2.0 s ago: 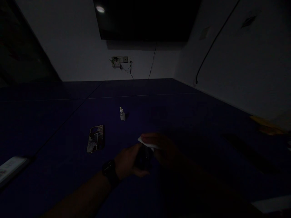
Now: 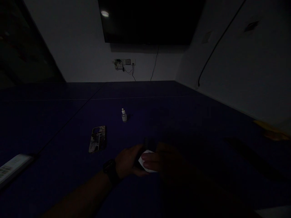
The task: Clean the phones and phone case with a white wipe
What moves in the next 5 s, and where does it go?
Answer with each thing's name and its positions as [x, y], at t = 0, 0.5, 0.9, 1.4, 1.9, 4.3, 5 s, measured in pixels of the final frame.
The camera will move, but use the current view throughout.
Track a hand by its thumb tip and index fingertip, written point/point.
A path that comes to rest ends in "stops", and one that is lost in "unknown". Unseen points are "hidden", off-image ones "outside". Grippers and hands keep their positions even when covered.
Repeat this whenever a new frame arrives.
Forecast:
blue smartphone: [145, 154] [143, 157] [141, 160] [144, 155] [145, 152] [141, 160] [141, 161]
white wipe: [147, 162] [143, 158] [144, 154] [144, 157] [146, 162] [146, 158] [149, 157]
right hand: [159, 171]/[145, 165] [154, 167]/[140, 171] [153, 159]/[141, 151] [151, 168]/[139, 167] [155, 170]/[141, 165] [155, 165]/[142, 157] [158, 169]/[143, 156]

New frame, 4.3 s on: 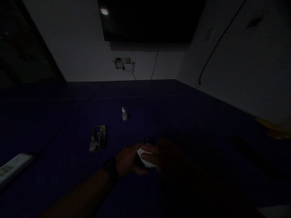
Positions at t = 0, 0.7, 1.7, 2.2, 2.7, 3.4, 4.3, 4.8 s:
blue smartphone: [141, 159] [142, 160] [144, 157] [145, 149] [146, 154] stops
white wipe: [146, 157] [149, 156] [150, 144] [150, 133] [147, 136] [147, 139] [147, 143] [146, 140]
left hand: [147, 174]/[147, 149] [147, 176]/[148, 149] [150, 178]/[147, 149] [149, 155]/[148, 153] [151, 157]/[147, 158] [151, 164]/[148, 157] [150, 163]/[148, 158] [149, 164]/[149, 159]
right hand: [156, 164]/[142, 156] [159, 167]/[144, 155] [157, 150]/[145, 138] [155, 140]/[145, 127] [155, 142]/[141, 133] [155, 146]/[141, 139] [153, 146]/[140, 139] [155, 146]/[140, 136]

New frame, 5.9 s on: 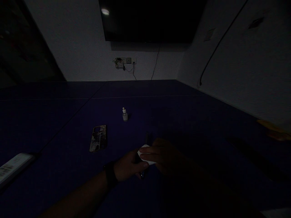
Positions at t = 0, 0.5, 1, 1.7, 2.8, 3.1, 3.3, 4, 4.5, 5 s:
blue smartphone: [145, 155] [146, 154] [145, 153] [144, 158] [145, 154] [144, 158] [145, 163] [145, 154] [146, 155] [144, 158]
white wipe: [146, 154] [150, 138] [152, 139] [146, 147] [152, 138] [148, 145] [147, 153] [152, 143] [153, 139] [147, 147]
left hand: [149, 165]/[151, 156] [148, 163]/[148, 162] [148, 164]/[149, 160] [148, 163]/[148, 160] [150, 167]/[151, 159] [148, 166]/[149, 158] [148, 166]/[150, 158] [148, 165]/[148, 160] stops
right hand: [155, 159]/[140, 157] [155, 145]/[144, 132] [154, 145]/[144, 132] [156, 153]/[141, 146] [156, 145]/[144, 132] [158, 152]/[142, 146] [156, 157]/[140, 155] [154, 147]/[145, 136] [158, 146]/[145, 134] [156, 153]/[141, 146]

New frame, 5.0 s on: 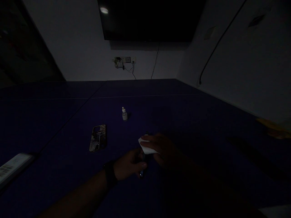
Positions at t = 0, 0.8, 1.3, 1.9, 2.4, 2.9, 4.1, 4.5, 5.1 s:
blue smartphone: [144, 157] [146, 154] [146, 155] [146, 156] [145, 160] [146, 155] hidden hidden [142, 146]
white wipe: [146, 146] [153, 142] [153, 143] [152, 144] [150, 146] [147, 153] [147, 172] [148, 171] [149, 167]
left hand: [147, 166]/[148, 159] [147, 166]/[148, 161] [147, 169]/[150, 160] [147, 170]/[151, 158] [147, 169]/[149, 158] [136, 143]/[147, 159] unknown
right hand: [156, 152]/[140, 145] [153, 146]/[145, 135] unknown

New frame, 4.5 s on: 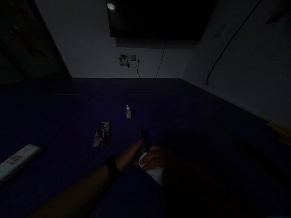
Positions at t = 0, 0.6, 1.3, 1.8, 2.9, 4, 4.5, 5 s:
blue smartphone: hidden [146, 144] [146, 144] hidden [145, 145] hidden [147, 148] [148, 158]
white wipe: [152, 170] [153, 166] [150, 160] [155, 172] [150, 160] [154, 173] [154, 169] [151, 151]
right hand: [161, 180]/[143, 173] [157, 173]/[144, 164] [156, 169]/[142, 162] [166, 179]/[146, 176] [156, 168]/[140, 162] [161, 178]/[145, 173] [158, 174]/[144, 173] [158, 157]/[143, 148]

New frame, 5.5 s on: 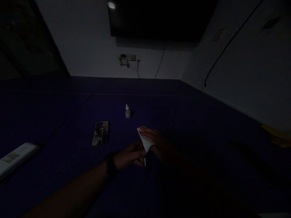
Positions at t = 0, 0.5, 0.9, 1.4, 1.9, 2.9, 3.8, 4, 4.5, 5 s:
blue smartphone: [146, 157] [147, 159] [147, 155] [138, 144] [144, 141] [142, 145] stops
white wipe: [146, 140] [148, 144] [152, 143] [155, 142] [157, 141] [157, 139] [159, 140] [159, 143] [158, 149] [156, 147]
left hand: [147, 151]/[149, 149] [150, 158]/[152, 149] [145, 156]/[148, 147] [143, 159]/[139, 136] [141, 152]/[135, 132] [138, 157]/[139, 139] [137, 156]/[138, 139] [137, 156]/[139, 140] [133, 155]/[133, 140] [134, 156]/[134, 141]
right hand: [152, 147]/[139, 134] [154, 150]/[141, 140] [157, 146]/[147, 141] [149, 158]/[144, 139] [154, 156]/[149, 140] [153, 153]/[150, 135] [159, 141]/[152, 138] [160, 146]/[152, 141] [161, 152]/[150, 145] [161, 150]/[150, 143]

